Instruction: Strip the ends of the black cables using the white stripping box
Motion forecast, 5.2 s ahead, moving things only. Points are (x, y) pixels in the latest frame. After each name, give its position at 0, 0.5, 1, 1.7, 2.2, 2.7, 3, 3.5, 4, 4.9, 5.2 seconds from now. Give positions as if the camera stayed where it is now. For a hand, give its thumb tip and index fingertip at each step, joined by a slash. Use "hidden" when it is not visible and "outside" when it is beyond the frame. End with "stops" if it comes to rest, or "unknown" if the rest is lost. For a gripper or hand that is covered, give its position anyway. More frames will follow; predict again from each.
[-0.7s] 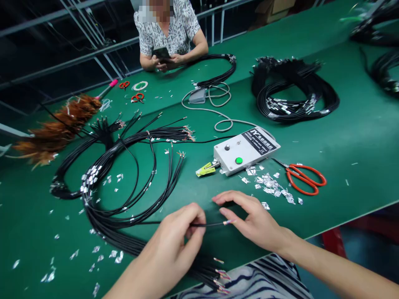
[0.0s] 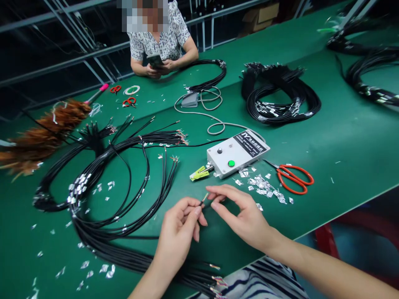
black cable: (201, 204) (199, 205) (198, 210) (199, 205) (184, 186) (186, 180) (187, 181) (186, 181) (130, 168) hidden hidden
black cable: hidden hidden hidden hidden hidden hidden hidden hidden (198, 263) (193, 219) (190, 212)
left hand: (207, 204)/(203, 210) (206, 204)/(202, 211) (209, 209)/(210, 199) (200, 203)/(199, 211) (187, 183)/(185, 189) (190, 177)/(188, 181) (190, 177)/(188, 181) (188, 179)/(185, 182) (127, 158)/(124, 163) (194, 220)/(198, 224) (192, 213)/(195, 216)
right hand: (214, 203)/(205, 191) (209, 203)/(207, 195) (202, 204)/(206, 209) (200, 207)/(203, 204) (202, 173)/(202, 170) (203, 169)/(206, 173) (205, 171)/(204, 168) (241, 172)/(236, 176) (234, 194)/(227, 196) (211, 215)/(201, 215) (207, 216)/(195, 203)

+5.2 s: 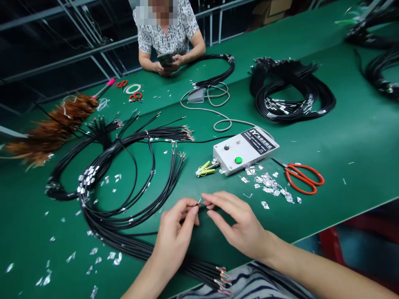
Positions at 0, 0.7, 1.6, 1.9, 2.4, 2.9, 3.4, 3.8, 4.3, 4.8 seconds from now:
black cable: (196, 206) (195, 206) (194, 208) (190, 205) (195, 205) (194, 200) (191, 185) (192, 177) stops
left hand: (198, 207)/(200, 210) (198, 207)/(201, 212) (199, 203)/(197, 206) (192, 201)/(193, 207) (198, 201)/(198, 201) (197, 196)/(196, 202) (194, 183)/(195, 188) (193, 175)/(192, 177) (194, 173)/(194, 177) (190, 174)/(190, 178)
right hand: (212, 211)/(201, 197) (198, 204)/(199, 205) (196, 205)/(199, 212) (193, 201)/(195, 209) (197, 199)/(201, 207) (204, 194)/(201, 191) (206, 174)/(205, 169) (207, 164)/(210, 170) (209, 168)/(208, 164) (247, 169)/(243, 172)

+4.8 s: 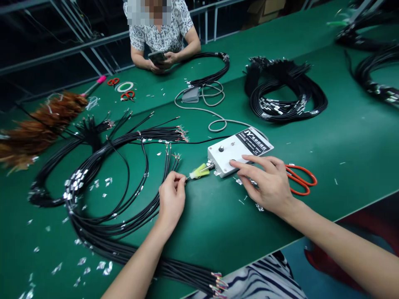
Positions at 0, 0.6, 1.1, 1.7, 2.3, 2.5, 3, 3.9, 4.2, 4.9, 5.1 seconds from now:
black cable: (186, 179) (187, 197) (183, 183) (184, 179) (187, 177) (187, 177) (179, 182) (178, 188) stops
black cable: hidden hidden hidden hidden hidden hidden hidden (199, 272) (195, 221) (188, 213) (187, 213)
left hand: (184, 178)/(184, 181) (188, 193)/(188, 200) (185, 180)/(184, 185) (186, 177)/(185, 181) (188, 176)/(188, 179) (188, 176)/(188, 179) (182, 179)/(181, 184) (197, 270)/(207, 280) (194, 224)/(196, 228) (190, 212)/(192, 217) (191, 211)/(193, 217)
right hand: (242, 172)/(237, 175) (194, 188)/(202, 192) (202, 170)/(202, 171) (207, 169)/(204, 170) (205, 171)/(203, 169) (237, 160)/(230, 161) (246, 170)/(239, 176) (226, 209)/(218, 210) (212, 216)/(204, 212) (192, 210)/(194, 211) (187, 212)/(189, 205)

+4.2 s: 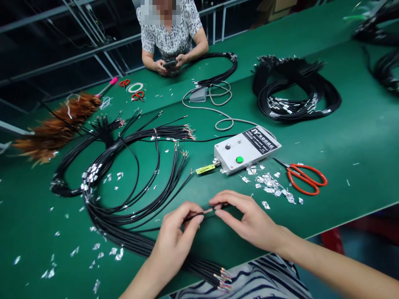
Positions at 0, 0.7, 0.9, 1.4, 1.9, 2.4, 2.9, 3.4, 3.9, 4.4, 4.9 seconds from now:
black cable: (186, 181) (186, 181) (186, 181) (186, 181) (186, 181) (186, 181) (186, 181) (185, 182) (172, 168) hidden hidden
black cable: (201, 213) (195, 205) (193, 205) (191, 205) (198, 204) (194, 203) (184, 191) (185, 189) (168, 168) (184, 180) (189, 177)
left hand: (200, 216)/(202, 220) (197, 205)/(198, 210) (197, 204)/(199, 210) (194, 204)/(195, 200) (207, 202)/(207, 203) (195, 201)/(197, 206) (190, 186)/(187, 193) (190, 185)/(187, 190) (174, 165)/(170, 169) (189, 177)/(188, 179) (193, 175)/(190, 177)
right hand: (217, 209)/(210, 206) (199, 202)/(201, 204) (194, 203)/(195, 198) (193, 202)/(196, 204) (196, 205)/(202, 206) (202, 200)/(202, 204) (201, 196)/(209, 198) (203, 198)/(206, 200) (204, 194)/(204, 198) (209, 169)/(211, 172) (211, 164)/(210, 166)

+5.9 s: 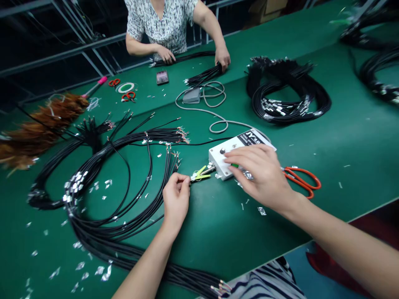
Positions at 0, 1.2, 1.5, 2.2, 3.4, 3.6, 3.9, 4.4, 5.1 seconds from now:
black cable: hidden (186, 218) (186, 217) (119, 162) hidden hidden hidden hidden hidden
black cable: hidden hidden hidden hidden (198, 249) (195, 244) (197, 222) (192, 219) (187, 218)
left hand: (191, 178)/(189, 183) (187, 222)/(190, 225) (185, 221)/(189, 224) (126, 161)/(129, 164) (190, 255)/(199, 254) (199, 244)/(198, 250) (199, 222)/(203, 226) (197, 219)/(200, 223) (195, 217)/(192, 222)
right hand: (230, 167)/(221, 164) (191, 211)/(192, 212) (198, 214)/(197, 214) (211, 204)/(209, 207) (210, 212)/(208, 215) (210, 216)/(209, 221) (210, 211)/(204, 211) (192, 212)/(194, 214) (184, 212)/(189, 215)

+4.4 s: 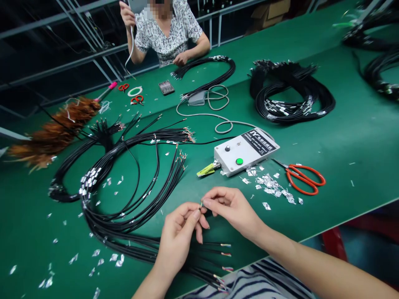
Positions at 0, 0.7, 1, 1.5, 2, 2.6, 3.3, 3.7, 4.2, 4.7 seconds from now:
black cable: (199, 208) (196, 207) (195, 206) (199, 203) (196, 199) (192, 188) (193, 178) (194, 177) (194, 177) (184, 179)
left hand: (205, 208)/(207, 213) (203, 206)/(199, 213) (200, 204)/(196, 206) (202, 199)/(201, 199) (197, 198)/(199, 204) (193, 187)/(196, 193) (195, 176)/(195, 181) (196, 175)/(196, 179) (196, 175)/(196, 180) (186, 178)/(186, 181)
right hand: (200, 201)/(202, 205) (193, 201)/(197, 206) (195, 200)/(197, 205) (200, 203)/(202, 210) (208, 195)/(206, 193) (209, 178)/(211, 178) (210, 165)/(212, 171) (210, 166)/(211, 171) (253, 170)/(245, 171) (247, 172)/(242, 175)

